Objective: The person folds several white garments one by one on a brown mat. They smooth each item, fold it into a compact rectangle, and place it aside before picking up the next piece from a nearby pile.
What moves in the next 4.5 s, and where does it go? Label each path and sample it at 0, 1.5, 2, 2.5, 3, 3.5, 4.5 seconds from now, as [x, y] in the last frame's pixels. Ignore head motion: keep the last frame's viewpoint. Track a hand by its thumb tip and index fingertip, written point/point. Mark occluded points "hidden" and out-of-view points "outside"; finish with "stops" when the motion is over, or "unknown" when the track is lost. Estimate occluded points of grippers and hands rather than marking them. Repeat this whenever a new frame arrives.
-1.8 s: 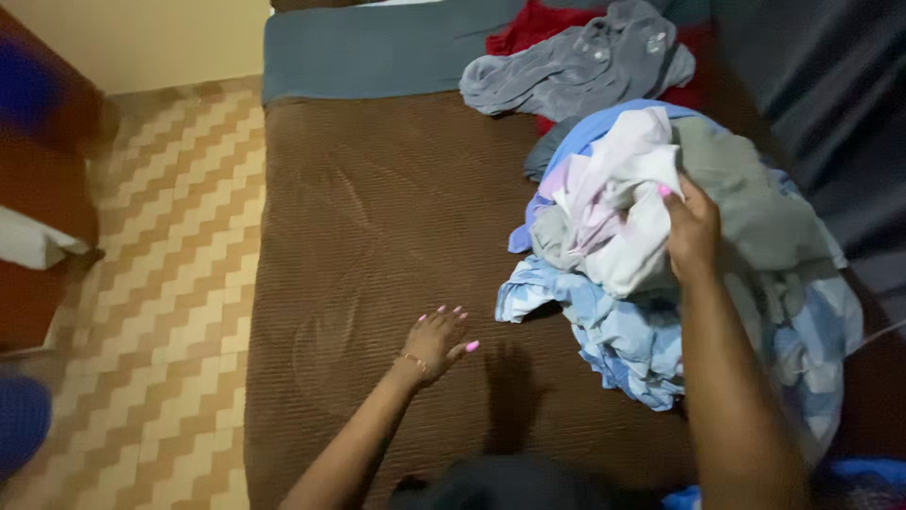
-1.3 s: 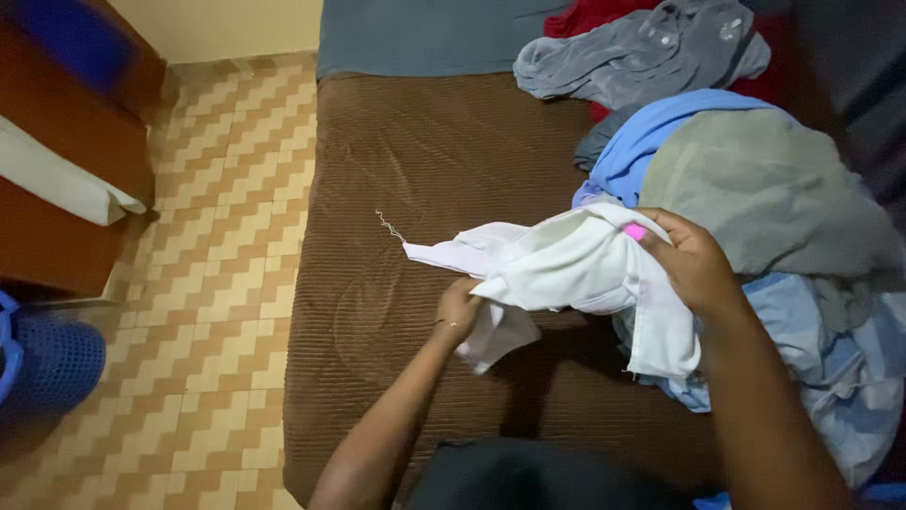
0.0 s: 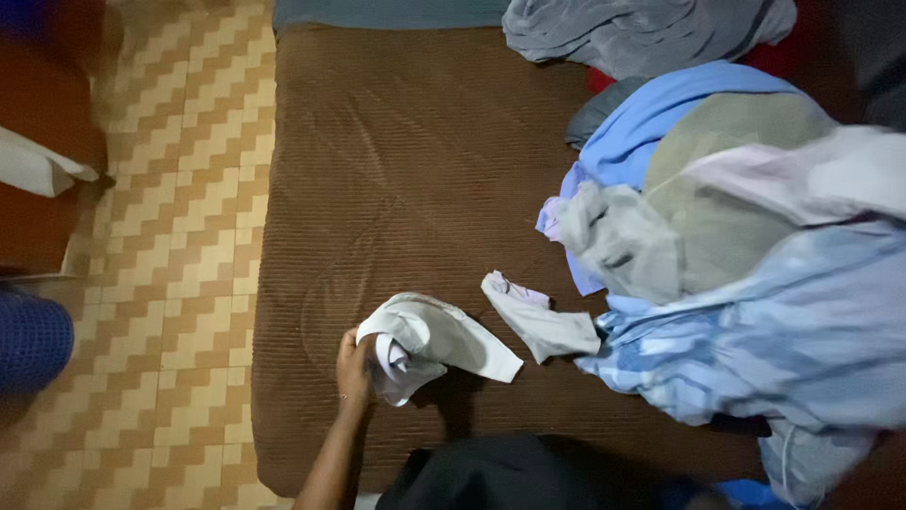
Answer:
white pillowcase with lilac band: [425, 340] [442, 347] [480, 353] [452, 323] [436, 340] [409, 282] [441, 304]
pale pink cloth: [807, 173] outside stops
light grey garment: [623, 241] [801, 180] [808, 159] stops
left hand: [368, 335]/[372, 329] [420, 334]/[419, 326] [438, 341]/[412, 308] [343, 326]/[325, 305] [312, 325]/[294, 323] [239, 246]/[233, 231] [289, 429]/[319, 391]
right hand: [597, 291]/[617, 261] [744, 262]/[776, 228] [512, 332]/[508, 304] [597, 270]/[597, 262] [613, 251]/[608, 238] [617, 146]/[611, 134] [597, 364]/[584, 357]

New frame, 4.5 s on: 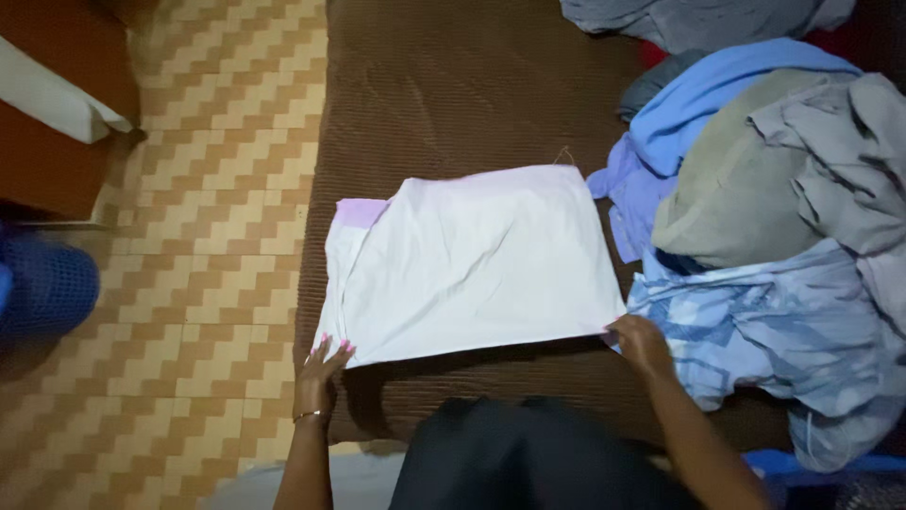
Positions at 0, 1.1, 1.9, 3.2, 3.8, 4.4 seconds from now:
white pillowcase with lilac band: [471, 266] [457, 287] stops
left hand: [320, 378]/[351, 344] [334, 291]/[319, 277] [425, 301]/[421, 279] [429, 320]/[412, 292] [410, 266]/[387, 247] [376, 250]/[363, 230]
right hand: [621, 333]/[608, 326] [562, 296]/[568, 272] [446, 296]/[441, 269] [498, 308]/[512, 281] [516, 250]/[526, 222] [557, 241]/[575, 215]

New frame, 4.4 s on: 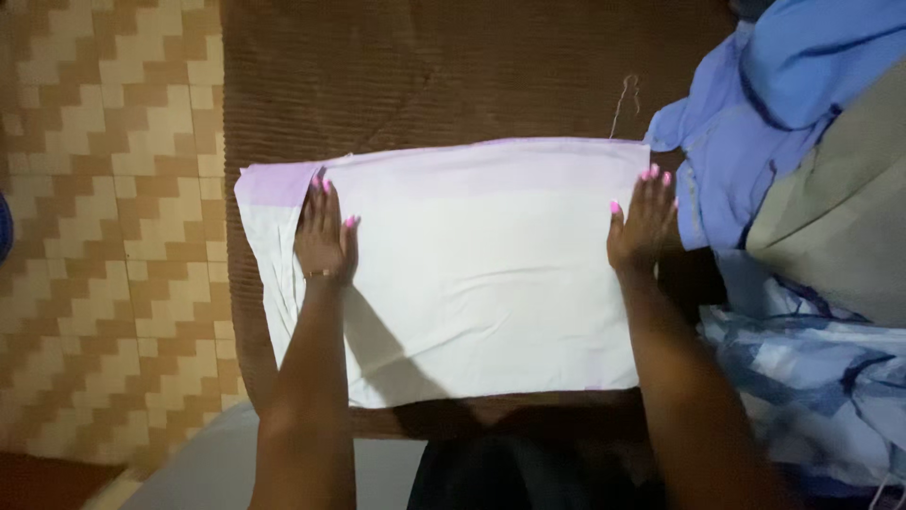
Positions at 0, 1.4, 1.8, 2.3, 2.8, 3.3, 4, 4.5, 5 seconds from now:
white pillowcase with lilac band: [460, 269] [460, 269] [460, 269] [463, 270] [455, 314] [457, 350] [459, 353] [464, 327] [436, 233]
left hand: [353, 215]/[332, 180] [385, 366]/[360, 329] [334, 285]/[309, 251] [279, 177]/[259, 158] [258, 300]/[252, 293] [282, 411]/[280, 407] [269, 369]/[251, 358] [288, 304]/[286, 304] [283, 191]/[234, 170]
right hand: [611, 202]/[646, 169] [567, 337]/[595, 302] [587, 251]/[607, 214] [622, 160]/[622, 137] [645, 241]/[648, 239] [643, 370]/[644, 369] [647, 316]/[663, 298] [652, 259]/[654, 260] [622, 159]/[643, 145]

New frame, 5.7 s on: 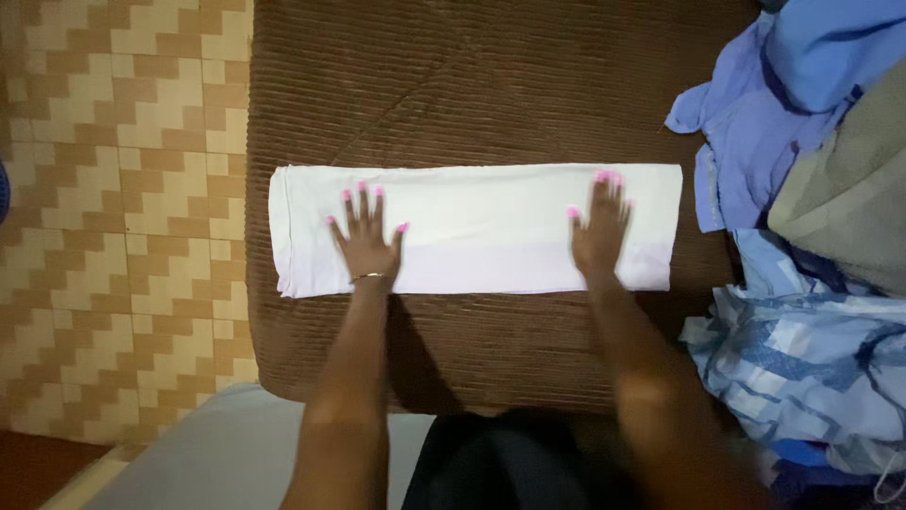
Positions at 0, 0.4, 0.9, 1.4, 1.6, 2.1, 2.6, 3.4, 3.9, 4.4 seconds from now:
white pillowcase with lilac band: [474, 229] [474, 229] [474, 229] [474, 229] [474, 229] [474, 229] [477, 235] [407, 234] [389, 238] [380, 240]
left hand: [404, 224]/[377, 191] [443, 217]/[422, 180] [358, 206]/[328, 175] [452, 233]/[433, 198] [445, 241]/[424, 210] [367, 228]/[332, 198] [573, 267]/[560, 229] [421, 225]/[423, 228] [330, 212]/[337, 228] [263, 214]/[264, 222]
right hand: [569, 209]/[600, 173] [509, 213]/[523, 170] [572, 207]/[607, 171] [489, 256]/[500, 219] [501, 259]/[522, 222] [637, 260]/[677, 229] [630, 253]/[645, 247] [422, 296]/[419, 254] [343, 307]/[339, 272] [324, 323]/[313, 285]

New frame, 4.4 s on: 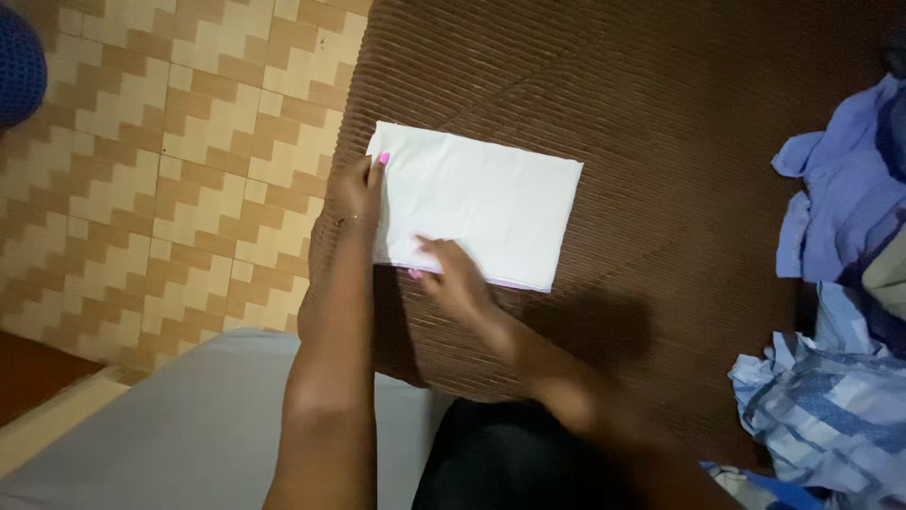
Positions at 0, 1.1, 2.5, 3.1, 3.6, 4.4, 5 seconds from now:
white pillowcase with lilac band: [471, 207] [554, 261] [554, 261] [574, 255] [722, 212] [602, 236] [607, 225]
left hand: [380, 153]/[374, 162] [535, 287]/[514, 247] [582, 255]/[556, 206] [684, 251]/[661, 215] [700, 244]/[716, 229] [550, 266]/[540, 259] [553, 204]/[544, 191]
right hand: [417, 277]/[417, 237] [631, 290]/[650, 264] [680, 302]/[722, 291] [683, 319]/[676, 318] [859, 350]/[871, 341] [682, 305]/[681, 292] [686, 229]/[689, 222]

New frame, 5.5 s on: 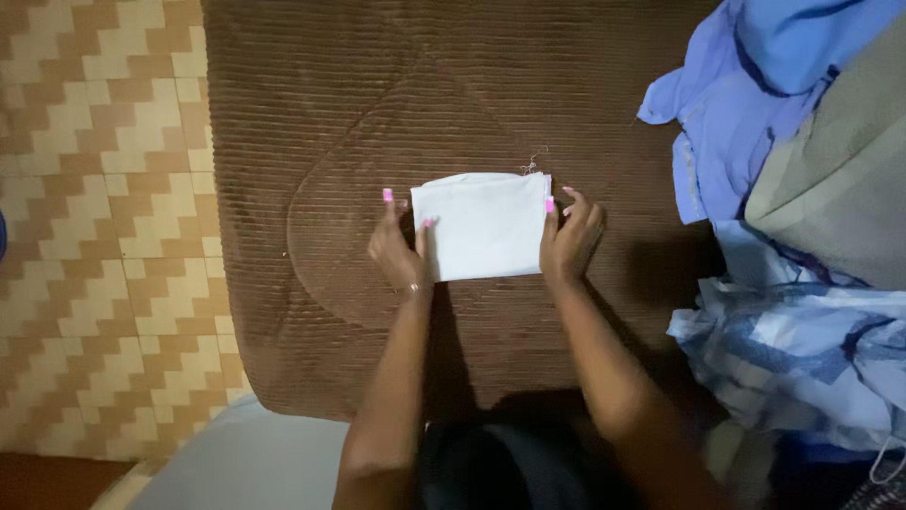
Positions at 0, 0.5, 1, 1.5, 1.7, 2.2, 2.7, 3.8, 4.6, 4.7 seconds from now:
white pillowcase with lilac band: [481, 227] [482, 221] [482, 221] [482, 221] [484, 223] [454, 218] [492, 225] [498, 275] [507, 247] [508, 249]
left hand: [429, 214]/[388, 193] [470, 226]/[454, 189] [453, 218]/[427, 182] [529, 240]/[508, 197] [508, 232]/[490, 194] [438, 212]/[451, 208] [464, 197]/[461, 170] [443, 302]/[480, 295] [460, 251]/[449, 238] [461, 254]/[445, 238]
right hand: [553, 209]/[571, 194] [484, 222]/[499, 182] [525, 205]/[554, 171] [537, 222]/[564, 214] [518, 226]/[544, 203] [450, 265]/[444, 224] [537, 256]/[569, 231] [538, 324]/[518, 297] [547, 258]/[553, 268] [551, 256]/[557, 256]

